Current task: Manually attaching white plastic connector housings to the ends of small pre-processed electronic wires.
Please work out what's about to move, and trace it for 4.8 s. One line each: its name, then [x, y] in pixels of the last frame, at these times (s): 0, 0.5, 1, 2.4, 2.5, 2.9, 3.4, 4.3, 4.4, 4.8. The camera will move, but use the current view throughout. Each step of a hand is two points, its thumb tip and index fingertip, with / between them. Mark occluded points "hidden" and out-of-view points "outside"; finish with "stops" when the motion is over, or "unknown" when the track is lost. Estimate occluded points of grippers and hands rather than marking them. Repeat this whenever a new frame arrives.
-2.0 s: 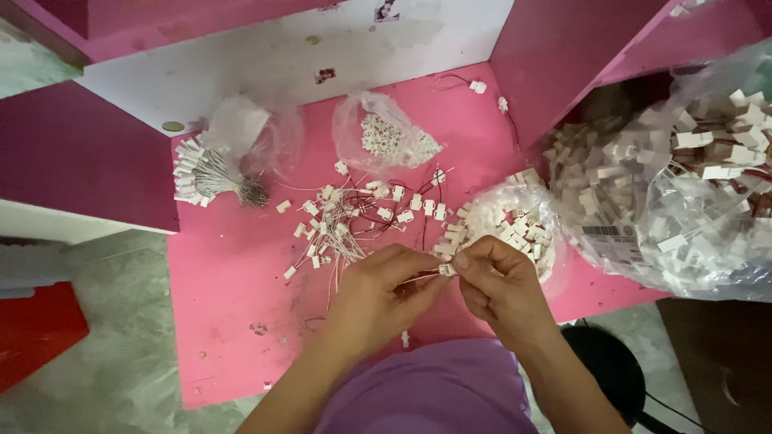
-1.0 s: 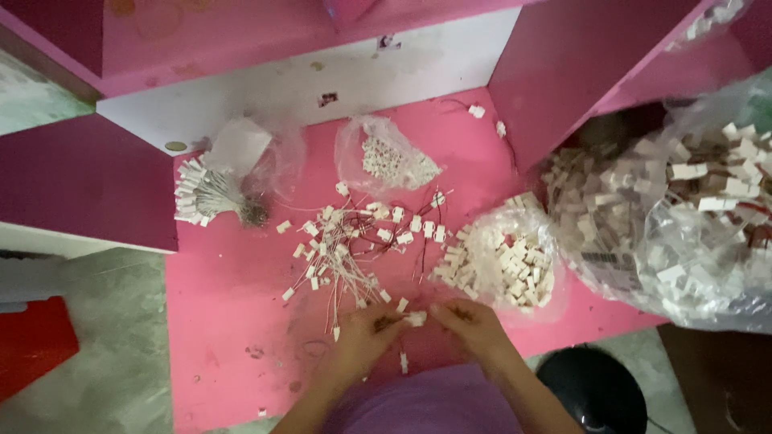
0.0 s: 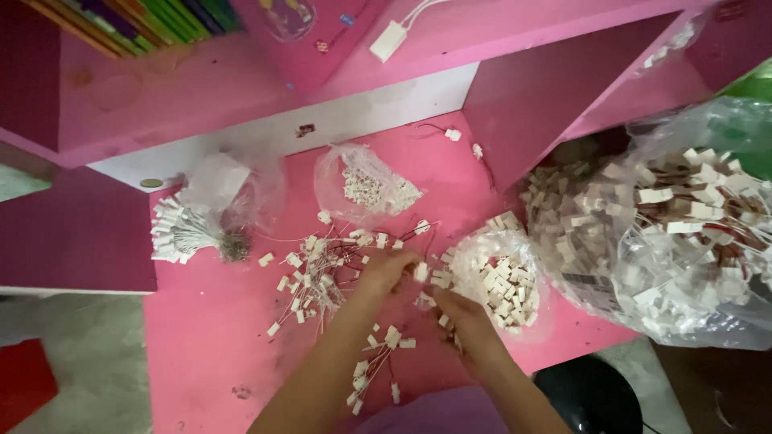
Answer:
red and black wire with white plug: [423, 264] [390, 298] [385, 347] [370, 384] [367, 388] [363, 398] [379, 389] [374, 392] [372, 389] [383, 382]
handful of white connector housings: [449, 329] hidden hidden [462, 322] [462, 329] [459, 329] [470, 330] [478, 342] [484, 314] [481, 312]
left hand: [418, 256]/[414, 270] [398, 257]/[405, 253] [424, 292]/[427, 297] [420, 321]/[414, 326] [418, 326]/[417, 327] [421, 330]/[418, 331] [419, 332]/[413, 337] [417, 324]/[404, 330] [419, 325]/[409, 330] [419, 322]/[427, 324]
right hand: [438, 292]/[424, 294] [408, 315]/[404, 316] [453, 286]/[436, 275] [462, 302]/[431, 275] [452, 307]/[428, 276] [450, 310]/[424, 291] [469, 298]/[444, 307] [464, 299]/[442, 303] [460, 299]/[440, 304] [455, 297]/[436, 303]

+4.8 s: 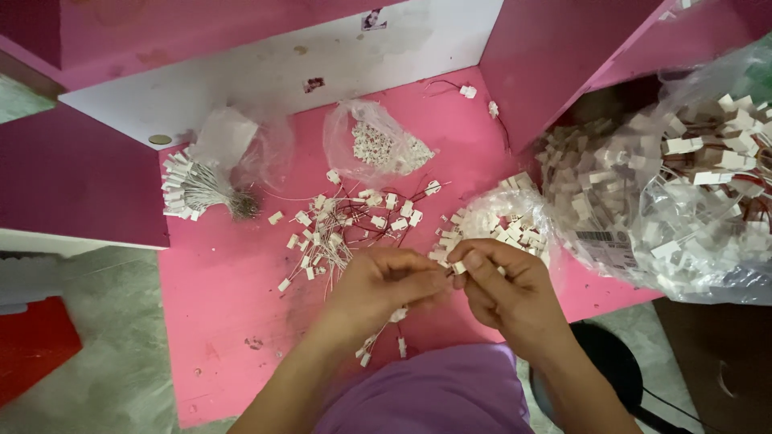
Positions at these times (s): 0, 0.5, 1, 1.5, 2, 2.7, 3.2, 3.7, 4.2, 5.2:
red and black wire with white plug: [421, 297] [428, 285] [446, 306] [447, 301] [441, 293] [429, 299] [440, 285] [419, 300] [397, 344] [398, 357]
white two-lead wire with plug: hidden hidden hidden hidden hidden hidden hidden hidden [324, 300] [373, 278]
handful of white connector housings: [501, 271] [484, 273] hidden hidden hidden hidden hidden hidden hidden hidden
left hand: [437, 279]/[445, 281] [430, 281]/[430, 279] [391, 239]/[390, 237] [441, 220]/[440, 226] [449, 239]/[445, 229] [432, 281]/[437, 272] [441, 292]/[437, 277] [294, 267]/[290, 268] [314, 291]/[316, 297] [364, 275]/[372, 273]
right hand: [474, 255]/[454, 262] [455, 257]/[438, 261] [481, 274]/[471, 281] [478, 270]/[468, 277] [468, 265]/[452, 275] [453, 277]/[446, 277] [458, 266]/[464, 282] [451, 274]/[448, 286] [383, 301]/[379, 317] [375, 301]/[367, 319]

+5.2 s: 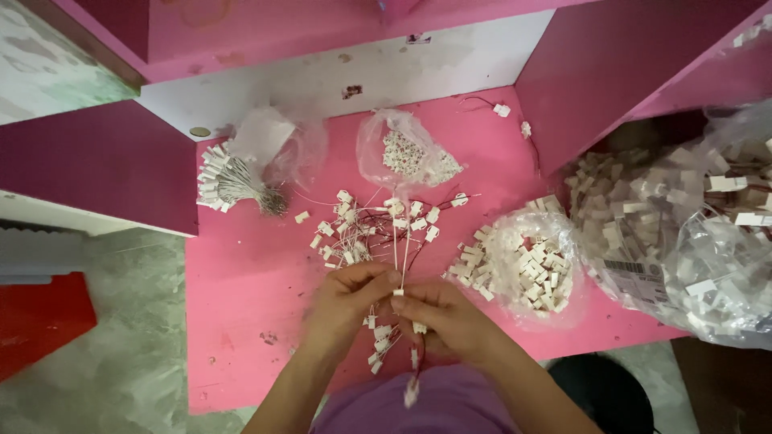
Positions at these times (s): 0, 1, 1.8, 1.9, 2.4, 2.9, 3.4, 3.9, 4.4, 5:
red and black wire with white plug: [419, 360] [464, 321] [457, 327] [459, 327] [454, 296] [455, 300] [456, 304] [449, 307] [448, 297] [437, 321]
white two-lead wire with plug: [399, 280] [428, 294] [427, 297] [427, 297] [446, 298] [450, 301] [452, 302] [443, 294] [441, 294] [432, 307]
handful of white connector housings: hidden [494, 276] hidden hidden hidden hidden hidden hidden hidden [480, 309]
left hand: [392, 276]/[398, 275] [432, 278]/[439, 277] [432, 280]/[444, 285] [431, 282]/[444, 288] [442, 300]/[444, 313] [443, 307]/[445, 317] [445, 308]/[443, 320] [447, 296]/[450, 311] [438, 300]/[443, 307] [426, 309]/[428, 314]
right hand: [400, 302]/[390, 319] [464, 268]/[453, 263] [457, 265]/[447, 269] [457, 265]/[447, 269] [481, 244]/[456, 270] [480, 245]/[456, 273] [483, 244]/[457, 271] [456, 260]/[443, 276] [464, 272]/[441, 265] [456, 283]/[442, 298]

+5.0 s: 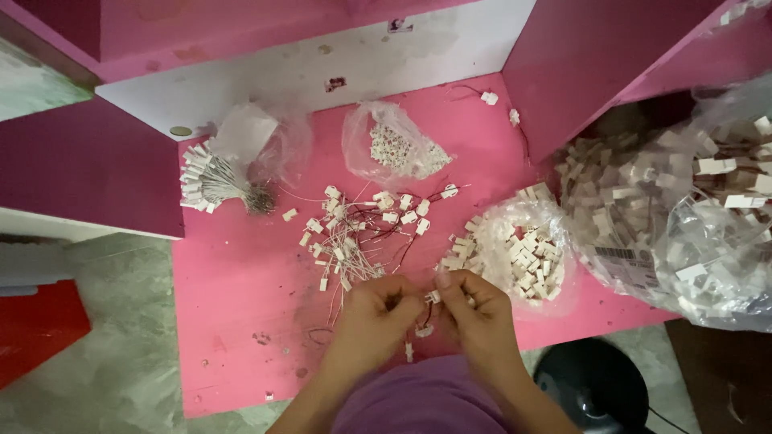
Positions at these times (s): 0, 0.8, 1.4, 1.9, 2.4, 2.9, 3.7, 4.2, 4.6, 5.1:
red and black wire with white plug: [428, 315] [439, 323] [466, 313] [458, 299] [461, 282] [449, 296] [415, 343] stops
white two-lead wire with plug: [422, 301] [418, 313] [444, 306] [448, 289] [443, 282] [429, 305] [406, 327] [406, 327] [406, 327] hidden
red and black wire with white plug: [411, 244] [411, 244] [411, 244] [411, 244] [411, 244] [411, 244] [427, 226] [439, 246] [433, 253] [423, 286]
handful of white connector housings: [470, 301] hidden hidden hidden hidden hidden hidden hidden [477, 285] hidden
left hand: [416, 304]/[418, 309] [406, 275]/[405, 276] [452, 240]/[458, 231] [464, 272]/[468, 257] [460, 285]/[461, 264] [447, 300]/[449, 280] [432, 235]/[420, 224] [434, 264]/[440, 234] [432, 268]/[437, 261] [418, 247]/[425, 245]
right hand: [445, 277]/[432, 291] [456, 295]/[456, 317] [480, 289]/[477, 307] [476, 263]/[470, 278] [476, 261]/[472, 270] [458, 280]/[463, 294] [443, 294]/[444, 290] [455, 264]/[445, 261] [438, 284]/[440, 280] [424, 326]/[422, 306]

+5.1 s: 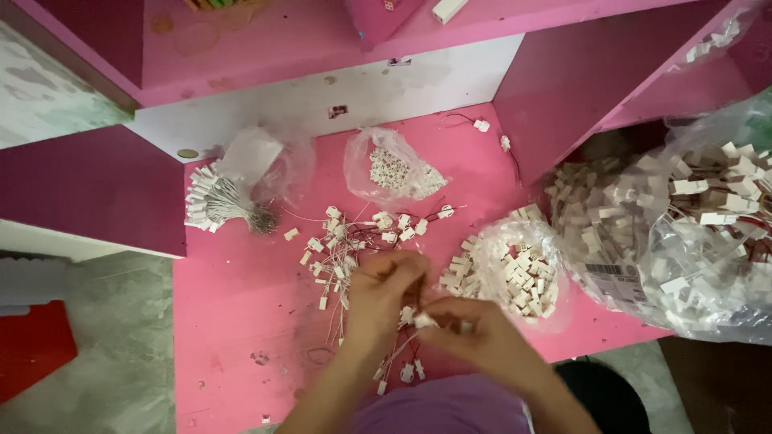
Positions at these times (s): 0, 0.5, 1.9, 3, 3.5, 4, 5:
red and black wire with white plug: [421, 300] [427, 324] [414, 328] [416, 334] [419, 316] [422, 311] [441, 299]
handful of white connector housings: hidden hidden [460, 305] [474, 317] hidden hidden hidden
left hand: [415, 261]/[423, 260] [449, 299]/[457, 304] [423, 317]/[423, 325] [422, 321]/[426, 328] [399, 279]/[406, 285] [418, 264]/[415, 260] [450, 302]/[448, 282]
right hand: [423, 338]/[420, 319] [472, 278]/[459, 282] [463, 289]/[452, 279] [446, 311]/[433, 309] [454, 302]/[444, 304] [451, 289]/[440, 289] [470, 282]/[472, 288]

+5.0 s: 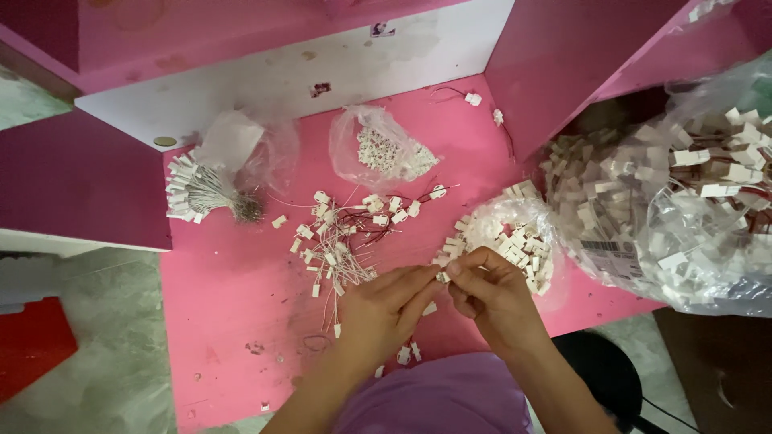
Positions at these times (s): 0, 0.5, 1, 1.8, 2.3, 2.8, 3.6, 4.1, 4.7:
red and black wire with white plug: [428, 286] [420, 306] [407, 316] [419, 306] [408, 315] hidden hidden hidden hidden
white two-lead wire with plug: hidden hidden hidden [332, 302] [333, 312] [354, 312] [351, 314] [363, 292] [368, 300]
left hand: [437, 289]/[435, 268] [429, 299]/[425, 284] [371, 270]/[367, 270] [334, 292]/[332, 290] [336, 330]/[329, 324] [345, 324]/[351, 315] [334, 297]/[347, 296] [360, 294]/[374, 301] [377, 311]/[388, 325]
right hand: [458, 267]/[460, 273] [444, 288]/[446, 293] [438, 290]/[434, 293] [450, 280]/[445, 286] [429, 286]/[423, 291] [364, 321]/[359, 326] [364, 327]/[359, 323] [381, 283]/[370, 284] [386, 283]/[382, 290]

